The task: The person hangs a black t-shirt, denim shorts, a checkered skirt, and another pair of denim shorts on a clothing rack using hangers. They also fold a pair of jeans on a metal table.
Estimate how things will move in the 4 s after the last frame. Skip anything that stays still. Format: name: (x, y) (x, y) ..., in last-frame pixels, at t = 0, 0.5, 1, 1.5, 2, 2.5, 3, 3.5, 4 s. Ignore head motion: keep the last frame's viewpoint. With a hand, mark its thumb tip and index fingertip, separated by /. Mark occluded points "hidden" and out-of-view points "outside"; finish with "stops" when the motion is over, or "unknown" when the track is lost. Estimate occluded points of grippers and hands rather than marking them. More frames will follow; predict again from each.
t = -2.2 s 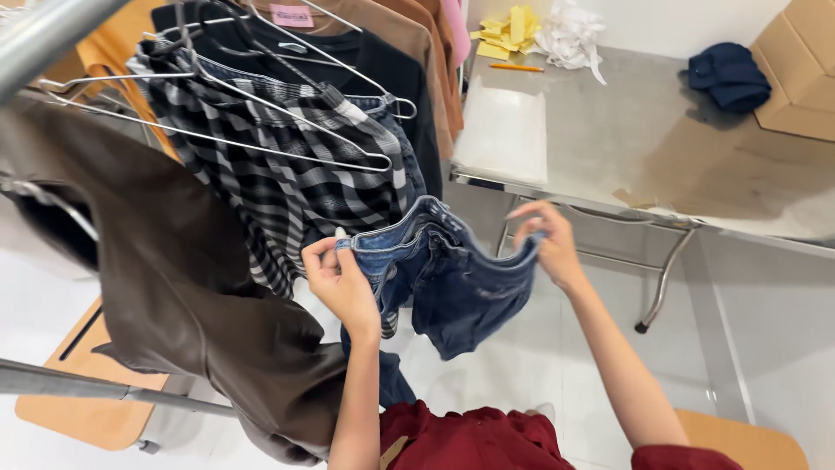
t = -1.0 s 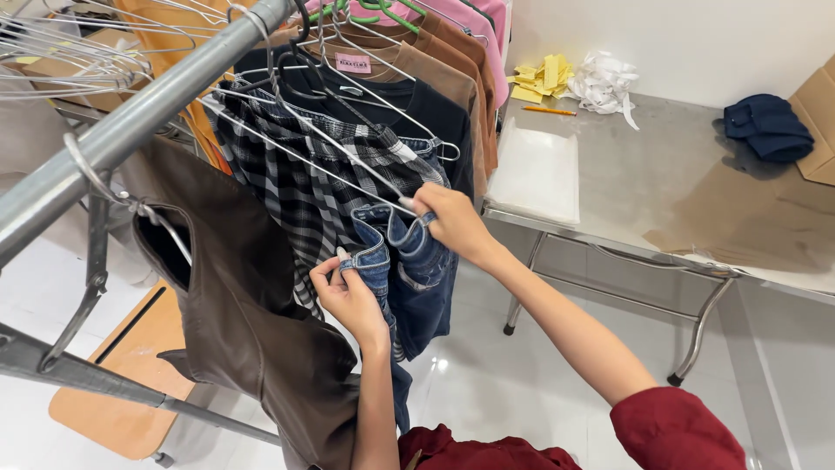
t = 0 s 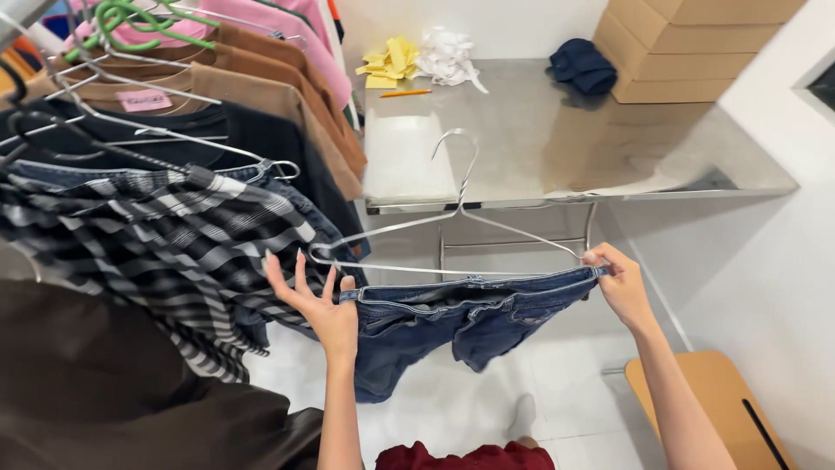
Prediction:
blue denim jeans: (457, 324) (468, 349) (461, 349) (467, 326) (476, 348) (452, 348) (339, 354) (194, 350) (147, 312)
silver wire hanger: (459, 225) (456, 270) (489, 260) (518, 257) (493, 275) (429, 276) (269, 259) (112, 230) (42, 200)
left hand: (352, 273)/(268, 262) (333, 254)/(336, 271) (327, 251)/(348, 264) (353, 265)/(355, 268) (356, 312)/(370, 308) (392, 309)/(395, 299) (237, 257)/(240, 266) (200, 273)/(140, 283) (195, 263)/(143, 260)
right hand: (583, 255)/(577, 268) (586, 313)/(580, 325) (581, 314)/(570, 307) (603, 288)/(594, 285) (579, 276)/(577, 273) (529, 272)/(523, 265) (420, 302)/(406, 294) (263, 254)/(269, 281) (208, 232)/(217, 251)

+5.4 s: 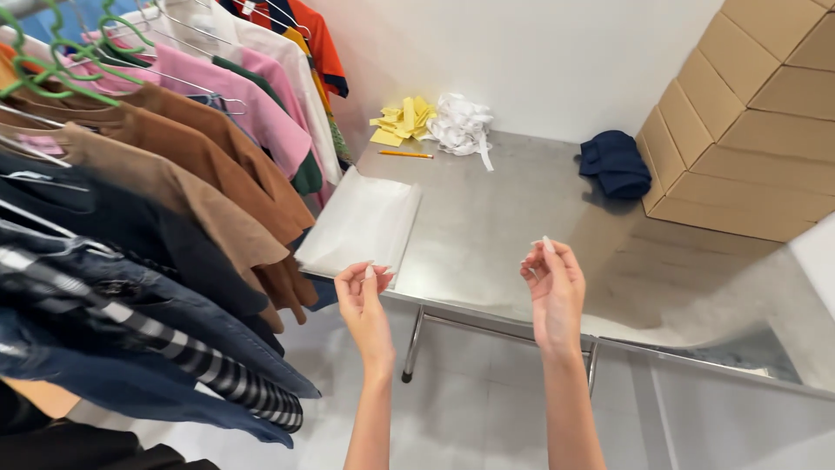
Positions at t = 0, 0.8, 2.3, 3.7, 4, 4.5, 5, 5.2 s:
left hand: (367, 271)/(366, 267) (343, 134)/(342, 133) (276, 118)/(253, 122) (341, 129)/(347, 127) (392, 147)/(399, 146) (444, 191)/(447, 193) (455, 258)/(447, 249) (477, 261)/(462, 252)
right hand: (548, 245)/(539, 245) (447, 146)/(444, 147) (298, 87)/(308, 61) (444, 141)/(443, 141) (540, 198)/(541, 196) (653, 263)/(645, 264) (597, 301)/(619, 286) (590, 298)/(606, 287)

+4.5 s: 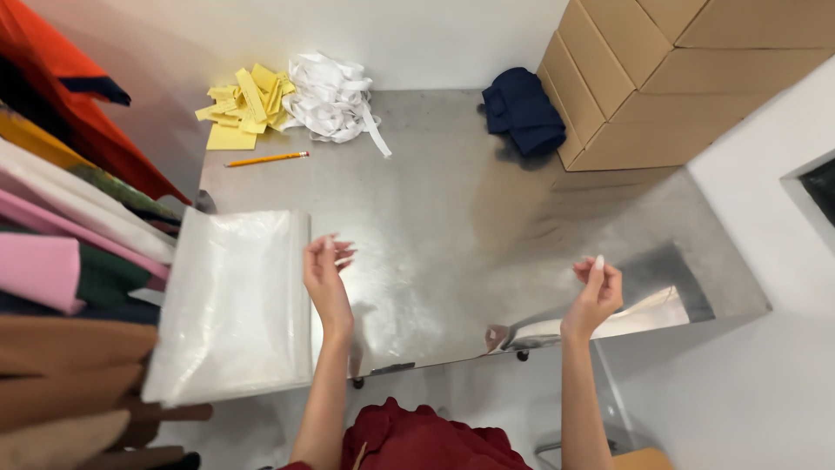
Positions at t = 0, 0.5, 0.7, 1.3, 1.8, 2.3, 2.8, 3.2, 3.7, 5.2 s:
left hand: (328, 240)/(333, 237) (371, 301)/(357, 289) (399, 291)/(378, 278) (411, 294)/(392, 273) (411, 293)/(393, 273) (410, 297)/(394, 276) (411, 296)/(394, 276) (410, 295)/(393, 275) (409, 293)/(391, 274) (403, 288)/(386, 269)
right hand: (602, 261)/(592, 261) (538, 289)/(556, 265) (530, 285)/(542, 264) (527, 283)/(535, 261) (531, 283)/(536, 262) (531, 286)/(537, 264) (531, 285)/(537, 264) (530, 285)/(536, 264) (529, 284)/(534, 263) (521, 277)/(527, 258)

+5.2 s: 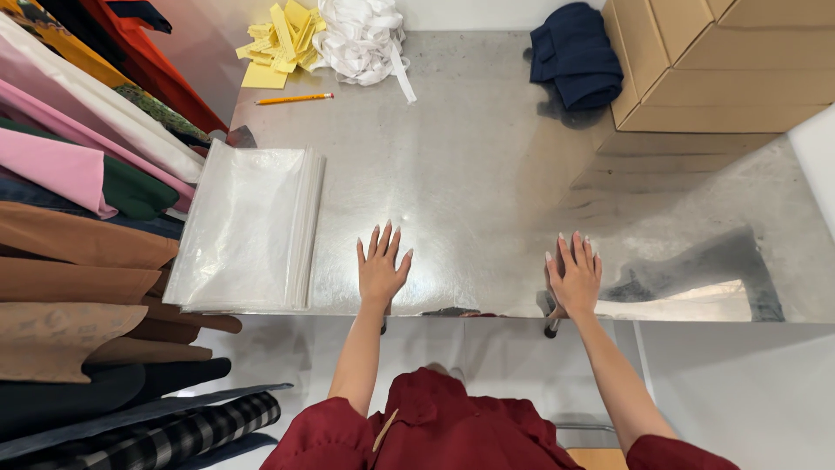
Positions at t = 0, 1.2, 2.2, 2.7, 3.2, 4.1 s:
left hand: (414, 251)/(401, 229) (357, 234)/(363, 221) outside outside outside outside
right hand: (547, 257)/(558, 238) (608, 229)/(596, 215) outside outside outside outside

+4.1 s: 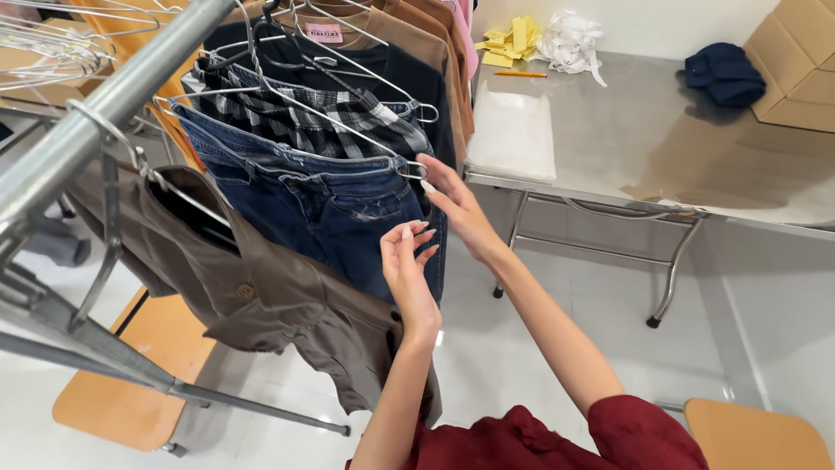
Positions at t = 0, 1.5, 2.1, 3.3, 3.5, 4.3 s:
blue denim jeans: (333, 219) (381, 245) (580, 340) (680, 370) (686, 359) (694, 385)
left hand: (405, 230)/(412, 228) (425, 231)/(426, 224) (548, 325)/(546, 296) (676, 310)/(642, 301) (713, 293)/(678, 287) (809, 356)/(775, 366)
right hand: (427, 188)/(422, 156) (444, 214)/(450, 198) (609, 292)/(614, 272) outside outside (787, 370)/(796, 386)

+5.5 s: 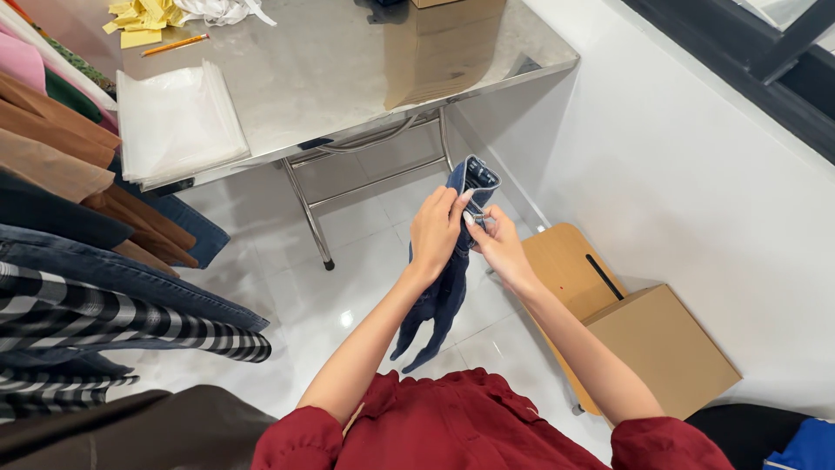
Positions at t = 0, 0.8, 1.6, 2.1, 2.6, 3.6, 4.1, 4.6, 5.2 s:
blue denim jeans: (446, 274) (437, 271) (459, 268) (427, 255) (384, 188) (326, 53) (341, 56) (345, 69) (350, 76)
left hand: (469, 195)/(456, 215) (447, 204)/(463, 216) (448, 231)/(435, 212) (426, 227)/(408, 205) (371, 167)/(354, 149) (302, 7)/(300, 12) (313, 10)/(305, 12) (311, 20)/(309, 28) (310, 50)/(318, 34)
right hand: (468, 219)/(471, 224) (459, 235)/(474, 228) (510, 213)/(511, 199) (461, 224)/(466, 212) (405, 158)/(407, 148) outside/(340, 3) (341, 6)/outside (343, 32)/(342, 22) (354, 39)/(348, 30)

